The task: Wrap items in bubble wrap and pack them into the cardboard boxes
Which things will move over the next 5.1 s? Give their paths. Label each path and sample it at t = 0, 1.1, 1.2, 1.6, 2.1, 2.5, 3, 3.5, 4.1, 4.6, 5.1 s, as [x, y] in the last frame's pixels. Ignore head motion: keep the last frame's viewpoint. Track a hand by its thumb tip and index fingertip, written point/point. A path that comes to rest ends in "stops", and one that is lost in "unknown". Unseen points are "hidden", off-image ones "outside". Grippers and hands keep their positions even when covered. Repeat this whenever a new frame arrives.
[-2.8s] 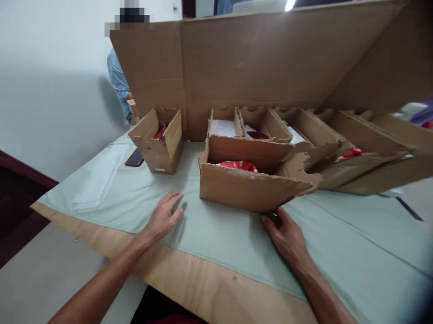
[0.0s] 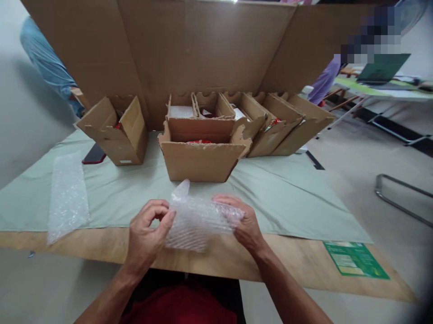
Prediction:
bubble wrap sheet: [196, 221] [229, 210] [232, 209] [231, 236] [211, 219] [204, 222] [203, 220] [203, 220] [203, 223] [208, 221] [205, 219]
left hand: [174, 211]/[173, 220] [190, 230]/[181, 197] [195, 229]/[188, 197] [186, 219]/[198, 214] [170, 203]/[177, 196] [172, 193]/[173, 188] [202, 228]/[204, 206] [203, 228]/[202, 201] [181, 260]/[191, 227] [166, 227]/[168, 223] [168, 214]/[164, 199]

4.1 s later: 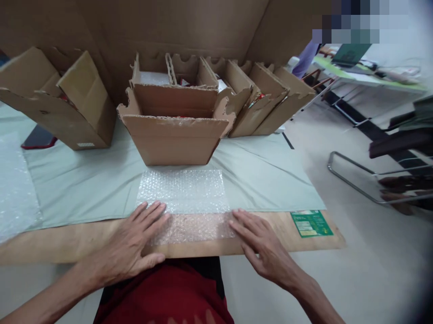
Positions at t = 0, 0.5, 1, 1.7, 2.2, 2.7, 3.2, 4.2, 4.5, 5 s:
bubble wrap sheet: [184, 207] [188, 206] [186, 202] [190, 222] [181, 225] [178, 204] [173, 202] [171, 199] [171, 200] [167, 212]
left hand: [161, 247]/[170, 213] [141, 217]/[145, 212] [144, 202]/[139, 186] [159, 179]/[161, 182] [152, 252]/[180, 240] [166, 222]/[167, 203] [155, 227]/[157, 206] [161, 221]/[164, 210] [159, 206]/[161, 199] [161, 219]/[164, 207]
right hand: [242, 235]/[226, 220] [240, 220]/[233, 205] [225, 200]/[226, 183] [212, 260]/[206, 224] [190, 279]/[181, 261] [195, 244]/[192, 217] [191, 234]/[177, 227] [184, 217]/[174, 214] [184, 216]/[177, 205] [180, 217]/[174, 212]

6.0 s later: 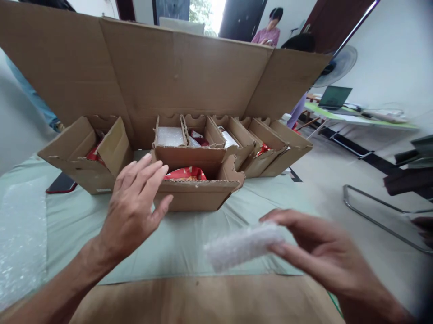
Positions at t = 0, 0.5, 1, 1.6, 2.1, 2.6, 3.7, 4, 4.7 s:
bubble wrap sheet: [244, 246] [212, 175] [212, 179] [227, 207] [205, 206] [128, 185] [138, 136] stops
bubble wrap sheet: [22, 236] [22, 236] [22, 236] [22, 236] [22, 236] [22, 236] [22, 236] [16, 222] [105, 243]
open cardboard box with red packets: [193, 183] [192, 184] [190, 182] [197, 215] [173, 227] [102, 229] [130, 158] stops
left hand: [167, 198]/[172, 180] [165, 201]/[176, 198] [155, 197]/[141, 166] [161, 234]/[152, 215] [145, 261]/[135, 231] [131, 309]/[86, 284] [147, 202]/[139, 180] [59, 250]/[54, 239] [149, 252]/[143, 252]
right hand: [266, 238]/[265, 231] [220, 169]/[221, 171] [246, 181]/[246, 170] [231, 231]/[230, 195] [215, 232]/[214, 192] [144, 181]/[150, 158] [162, 189]/[159, 183] [159, 190]/[157, 184] [151, 269]/[151, 236]

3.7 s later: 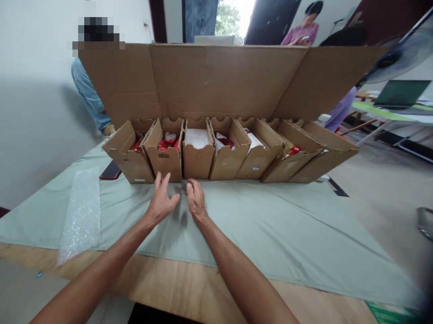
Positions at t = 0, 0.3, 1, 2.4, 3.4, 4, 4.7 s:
bubble wrap sheet: [81, 212] [84, 197] [144, 218] [194, 247] [203, 241] [199, 243] [209, 256]
left hand: [175, 193]/[170, 174] [111, 221]/[106, 214] [180, 231]/[173, 233] [201, 251]/[201, 226] [149, 262]/[153, 252] [156, 236]/[148, 234] [183, 198]/[185, 184]
right hand: [189, 184]/[186, 179] [185, 185]/[183, 180] [180, 246]/[179, 222] [214, 246]/[211, 224] [283, 273]/[278, 276] [263, 251]/[262, 240] [247, 317]/[236, 277]

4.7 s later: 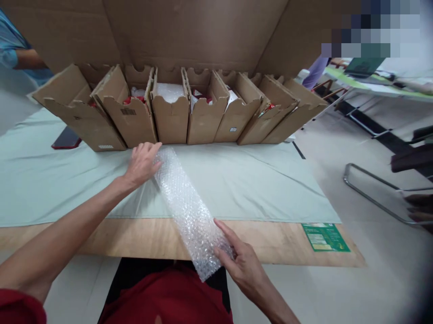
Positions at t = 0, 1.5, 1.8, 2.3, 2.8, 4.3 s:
bubble wrap sheet: [189, 212] [176, 195] [175, 195] [177, 199] [178, 197] [170, 194]
left hand: [159, 161]/[160, 146] [171, 232]/[172, 222] [162, 214]/[165, 207] [162, 216]/[167, 208] [156, 211]/[152, 197] [69, 113]/[79, 112]
right hand: [218, 247]/[211, 222] [191, 218]/[184, 217] [191, 212]/[187, 201] [189, 216]/[181, 208] [188, 210]/[182, 204] [178, 183]/[182, 184]

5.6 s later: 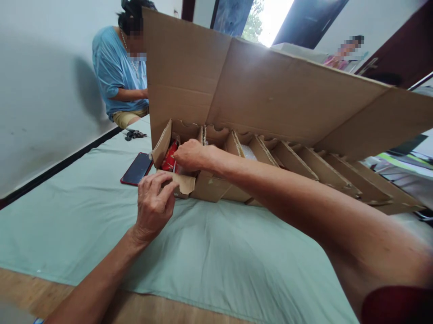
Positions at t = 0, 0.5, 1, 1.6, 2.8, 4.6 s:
bubble wrap sheet: [181, 169] hidden hidden [218, 208] [281, 240] hidden
open cardboard box with red packets: [177, 164] [181, 163] [181, 165] [200, 201] [259, 269] hidden
left hand: [171, 189]/[179, 184] [172, 190]/[181, 184] [171, 175]/[176, 173] [220, 227]/[226, 223] [218, 307]/[188, 255] unknown

